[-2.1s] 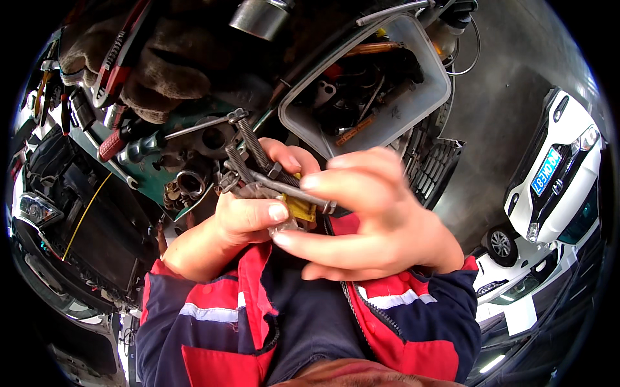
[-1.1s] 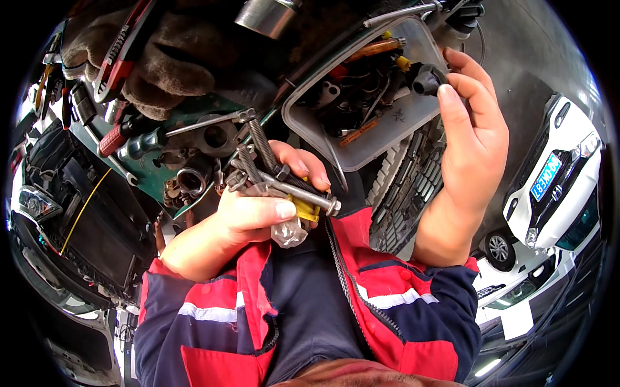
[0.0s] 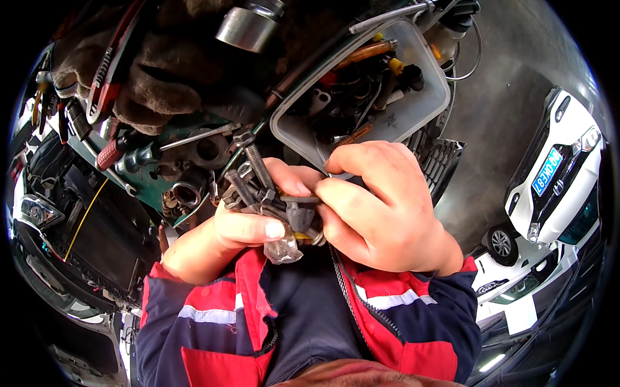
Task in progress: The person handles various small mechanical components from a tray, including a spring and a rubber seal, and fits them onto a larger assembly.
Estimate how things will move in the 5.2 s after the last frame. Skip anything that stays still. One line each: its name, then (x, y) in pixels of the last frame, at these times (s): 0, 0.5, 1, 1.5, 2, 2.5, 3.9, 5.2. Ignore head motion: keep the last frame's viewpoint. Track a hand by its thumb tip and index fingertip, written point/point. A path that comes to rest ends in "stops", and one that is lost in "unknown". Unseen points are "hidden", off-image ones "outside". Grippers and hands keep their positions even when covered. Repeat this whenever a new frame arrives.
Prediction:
black cone-shaped rubber mount: (301, 212) (292, 211) (291, 212) (293, 207) (292, 204) (293, 202) (290, 212) (292, 207)
translucent orange tool: (368, 51) (379, 78) (390, 106) (376, 154) (362, 118) (337, 140) stops
right hand: (334, 211)/(330, 189) (369, 95)/(365, 59) (425, 118)/(415, 90) (402, 160)/(387, 136) (343, 175)/(338, 137) (373, 107)/(368, 85) (416, 141)/(404, 119) (408, 107)/(407, 104)

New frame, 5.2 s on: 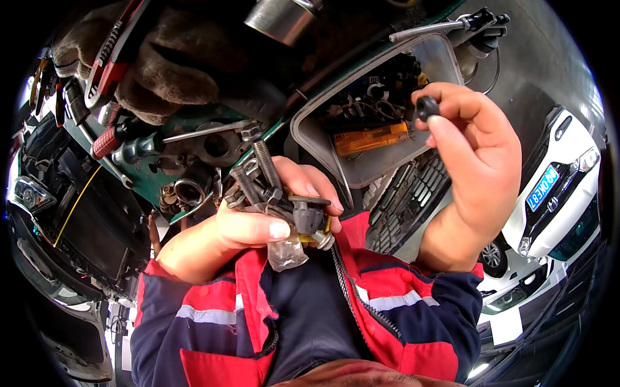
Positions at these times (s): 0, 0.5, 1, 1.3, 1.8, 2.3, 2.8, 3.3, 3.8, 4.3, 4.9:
right hand: (436, 123)/(434, 119) (400, 93)/(391, 68) (392, 155)/(386, 136) (382, 123)/(377, 96) (391, 157)/(394, 131) (386, 129)/(404, 107) (389, 147)/(390, 128) (385, 116)/(382, 79) (380, 116)/(386, 80) (373, 113)/(387, 82) (372, 144)/(384, 107)

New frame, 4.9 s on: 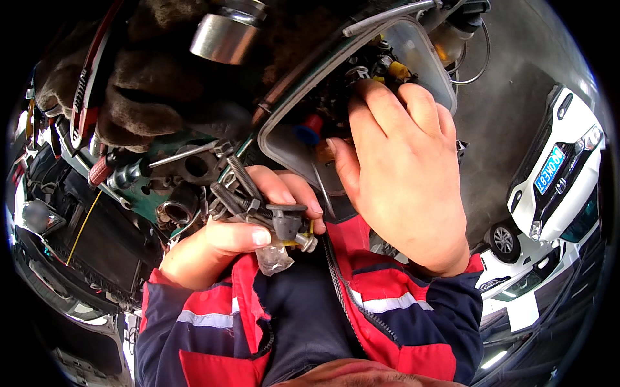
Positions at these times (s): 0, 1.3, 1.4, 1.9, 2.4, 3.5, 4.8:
bunch of bolts with small plastic bag and yellow part: (257, 210) (259, 209) (257, 209) (258, 210) (257, 214) (255, 211) (174, 269)
black cone-shaped rubber mount: (286, 221) (288, 221) (286, 221) (287, 221) (287, 226) (283, 222) (195, 265)
left hand: (257, 243)/(285, 199) (256, 242)/(284, 199) (256, 243)/(284, 199) (257, 242)/(285, 200) (260, 247)/(285, 204) (256, 242)/(281, 201) (170, 283)/(189, 233)
right hand: (354, 147)/(360, 108) (340, 169)/(332, 119) (338, 168)/(333, 117) (329, 152)/(341, 111) (330, 162)/(343, 110) (351, 126)/(355, 89) (363, 41)/(363, 43)

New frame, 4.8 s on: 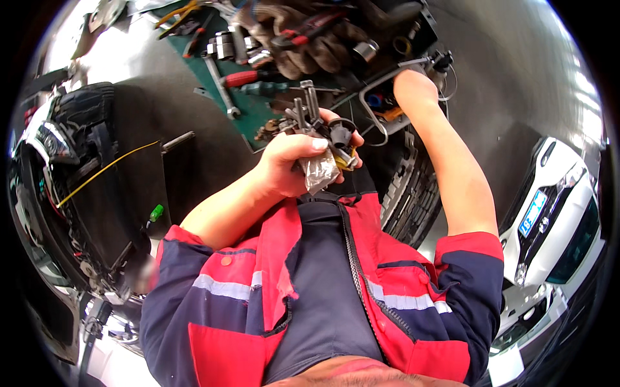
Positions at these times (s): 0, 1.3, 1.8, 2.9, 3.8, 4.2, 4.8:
bunch of bolts with small plastic bag and yellow part: (312, 140) (274, 169) (264, 177) (268, 173) (293, 176) (278, 177) (279, 175)
black cone-shaped rubber mount: (341, 133) (288, 145) (277, 152) (281, 150) (310, 162) (290, 159) (288, 158)
small round black rubber seal: hidden hidden (379, 108) (375, 167) (333, 125) (226, 114) (216, 120)
left hand: (314, 141)/(339, 119) (272, 166)/(282, 136) (259, 175)/(265, 142) (265, 172)/(274, 138) (293, 177)/(299, 150) (277, 175)/(282, 152) (277, 175)/(280, 152)
right hand: (404, 84)/(402, 86) (354, 72)/(353, 72) (385, 107)/(369, 96) (366, 175)/(373, 157) (338, 134)/(338, 122) (233, 117)/(231, 109) (295, 61)/(291, 56)

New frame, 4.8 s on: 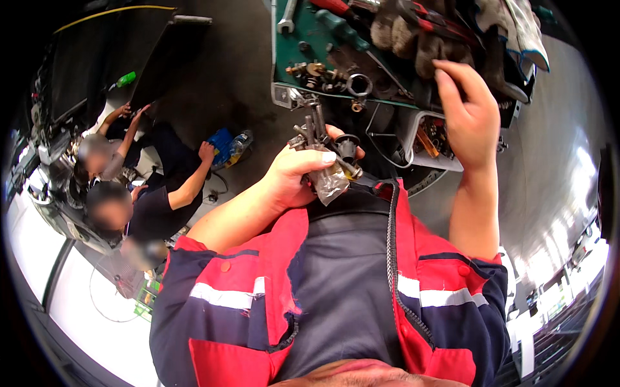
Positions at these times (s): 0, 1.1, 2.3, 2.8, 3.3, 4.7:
bunch of bolts with small plastic bag and yellow part: (323, 155) (340, 159) (335, 159) (333, 158) (327, 159) (321, 152)
left hand: (325, 156)/(338, 131) (338, 156)/(356, 139) (332, 155)/(352, 134) (329, 156)/(348, 133) (322, 157)/(341, 134) (315, 149)/(334, 131)
right hand: (441, 77)/(439, 68) (416, 130)/(413, 122) (427, 136)/(419, 120) (434, 144)/(428, 136) (437, 138)/(434, 133) (409, 136)/(401, 128)

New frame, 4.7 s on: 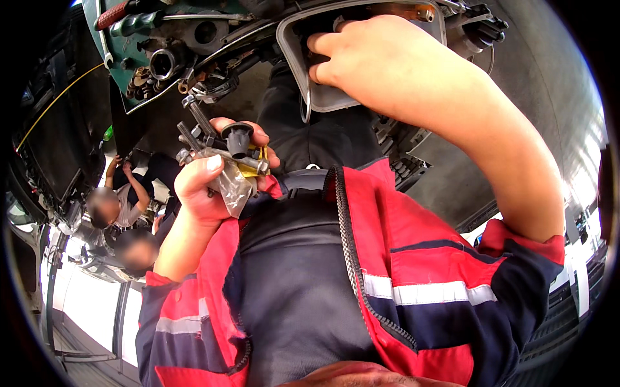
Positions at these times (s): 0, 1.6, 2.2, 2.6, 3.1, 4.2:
bunch of bolts with small plastic bag and yellow part: (219, 158) (222, 162) (228, 161) (229, 156) (222, 158) (232, 154)
flat round metal washer: (342, 24) hidden (358, 34) hidden hidden hidden
left hand: (205, 161)/(233, 121) (208, 169)/(230, 124) (216, 167)/(236, 125) (217, 162)/(241, 122) (210, 164)/(231, 125) (220, 159)/(243, 120)
right hand: (351, 76)/(336, 69) (365, 55)/(344, 34) (391, 76)/(383, 69) (370, 72)/(353, 57) (390, 84)/(382, 79) (361, 71)/(346, 60)

